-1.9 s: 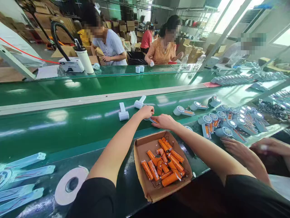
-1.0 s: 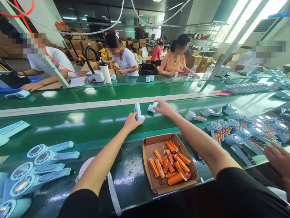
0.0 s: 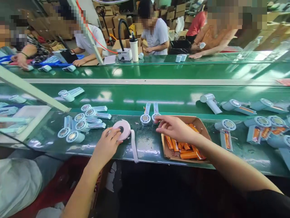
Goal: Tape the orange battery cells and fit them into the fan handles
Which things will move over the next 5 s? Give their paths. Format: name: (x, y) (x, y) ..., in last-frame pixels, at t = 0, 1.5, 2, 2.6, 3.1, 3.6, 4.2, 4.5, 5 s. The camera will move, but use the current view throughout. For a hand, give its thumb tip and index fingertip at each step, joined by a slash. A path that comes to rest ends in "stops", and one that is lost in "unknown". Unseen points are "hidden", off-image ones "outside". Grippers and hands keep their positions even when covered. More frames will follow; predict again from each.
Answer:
white tape roll: (121, 130) (152, 149) (153, 146) (128, 142) (128, 142) (128, 142) (128, 142) (130, 143) (129, 140)
light blue fan housing: (146, 116) (146, 116) (146, 116) (146, 111) (147, 100) (150, 101) (149, 100) (147, 99) (154, 99)
orange battery cell: hidden (169, 143) (178, 142) (211, 128) (190, 109) (152, 96) (152, 102) (158, 100) (173, 94)
left hand: (119, 139)/(122, 135) (145, 153)/(156, 153) (151, 157)/(160, 155) (150, 121)/(145, 116) (145, 103)/(146, 99) (147, 95)/(147, 97) (153, 97)/(151, 95) (130, 141)/(134, 132) (130, 150)/(132, 144)
right hand: (156, 129)/(151, 121) (172, 149)/(174, 146) (174, 140)/(178, 134) (206, 136)/(218, 123) (185, 112)/(190, 101) (151, 99)/(149, 96) (150, 105)/(152, 105) (154, 101)/(152, 102) (146, 134)/(144, 132)

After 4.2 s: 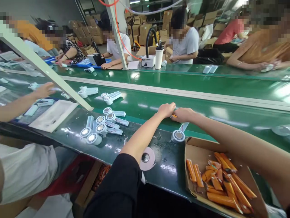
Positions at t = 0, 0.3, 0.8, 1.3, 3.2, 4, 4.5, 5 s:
white tape roll: (146, 158) (147, 159) (147, 155) (152, 154) (143, 146) stops
light blue fan housing: (173, 113) (171, 112) (213, 118) stops
light blue fan housing: (179, 133) (179, 133) (179, 133) (179, 133) (179, 133) (178, 132) (174, 119) (175, 120)
orange battery cell: (174, 116) (184, 116) (214, 116) stops
orange battery cell: hidden hidden hidden (206, 183) (287, 170) (208, 123) (189, 111) (177, 118)
left hand: (177, 110)/(175, 108) (147, 155)/(152, 146) (147, 167)/(149, 160) (148, 171)/(155, 158) (144, 154)/(155, 145) (171, 142)/(172, 138) (171, 117)/(170, 119) (176, 111)/(174, 115)
right hand: (172, 118)/(173, 118) (177, 115)/(175, 115) (171, 158)/(167, 152) (180, 190)/(178, 183) (252, 159)/(252, 143) unknown

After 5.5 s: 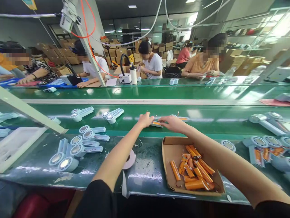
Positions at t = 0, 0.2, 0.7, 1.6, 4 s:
white tape roll: (129, 159) (129, 159) (145, 157) (153, 168) (139, 161)
orange battery cell: (157, 123) (166, 126) stops
orange battery cell: hidden hidden hidden (174, 153) (156, 110)
left hand: (153, 117)/(151, 115) (136, 151)/(139, 142) (141, 172)/(146, 166) (146, 177)/(155, 173) unknown
right hand: (160, 123)/(158, 125) (185, 154)/(193, 162) outside (168, 153)/(166, 150) (152, 117)/(150, 112)

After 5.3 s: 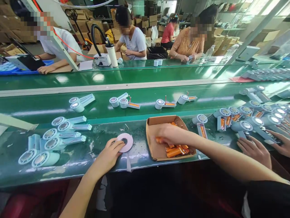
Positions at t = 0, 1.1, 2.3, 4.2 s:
white tape roll: (124, 142) (145, 151) (143, 148) (146, 145)
orange battery cell: hidden (173, 133) hidden (160, 141)
left hand: (119, 152)/(125, 145) (142, 159)/(146, 157) (140, 160)/(145, 158) (137, 149)/(145, 150)

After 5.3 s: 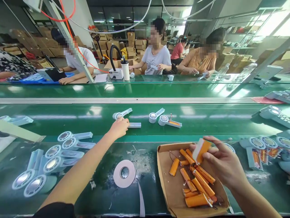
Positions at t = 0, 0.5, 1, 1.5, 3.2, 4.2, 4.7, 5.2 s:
white tape roll: (125, 173) (125, 173) (125, 173) (125, 173) (133, 176) (151, 181) (123, 168) hidden
light blue fan housing: (130, 125) (134, 127) (137, 128) (141, 130) (181, 121) stops
light blue fan housing: (155, 115) (155, 115) (155, 115) (155, 115) (155, 115) (155, 115) (155, 115) (187, 111)
orange battery cell: (201, 151) (137, 125) (138, 124) hidden (162, 126) stops
orange battery cell: hidden hidden hidden hidden hidden (175, 177) (223, 159) (231, 142)
left hand: (128, 128)/(128, 128) (133, 120)/(133, 125) (135, 120)/(137, 123) (143, 124)/(141, 122) (131, 189)/(136, 187) (151, 195)/(155, 191) (121, 170)/(126, 162) (179, 121)/(180, 116)
right hand: (200, 151)/(199, 138) (137, 129)/(135, 126) (138, 126)/(139, 127) (140, 132)/(140, 131) unknown

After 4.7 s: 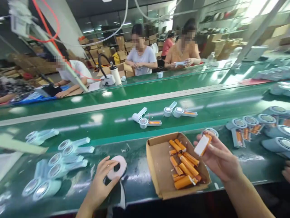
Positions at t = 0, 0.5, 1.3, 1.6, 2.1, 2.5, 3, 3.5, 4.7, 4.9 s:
white tape roll: (116, 167) hidden hidden hidden (116, 164) (116, 164) (116, 164) (118, 167) (142, 166) (142, 162)
light blue fan housing: (169, 109) (173, 106) (171, 112) (171, 112) (174, 112) (175, 110) (175, 109) (169, 121) stops
orange battery cell: (203, 144) (209, 124) (175, 111) (175, 110) (180, 112) (181, 114) (181, 116) (183, 121) stops
orange battery cell: hidden hidden hidden hidden hidden hidden hidden (169, 144) (160, 157) (161, 154)
left hand: (116, 170)/(120, 162) (169, 116)/(170, 112) (168, 110)/(167, 113) (171, 109)/(170, 110) (173, 106)/(175, 110) unknown
right hand: (206, 141)/(204, 133) (214, 125)/(221, 127) (175, 114)/(170, 112) (174, 113)/(171, 112) (179, 114)/(176, 113) (177, 116)/(174, 113) (179, 114)/(177, 113) (165, 147)/(163, 137) (159, 171)/(158, 153) (157, 166)/(159, 150)

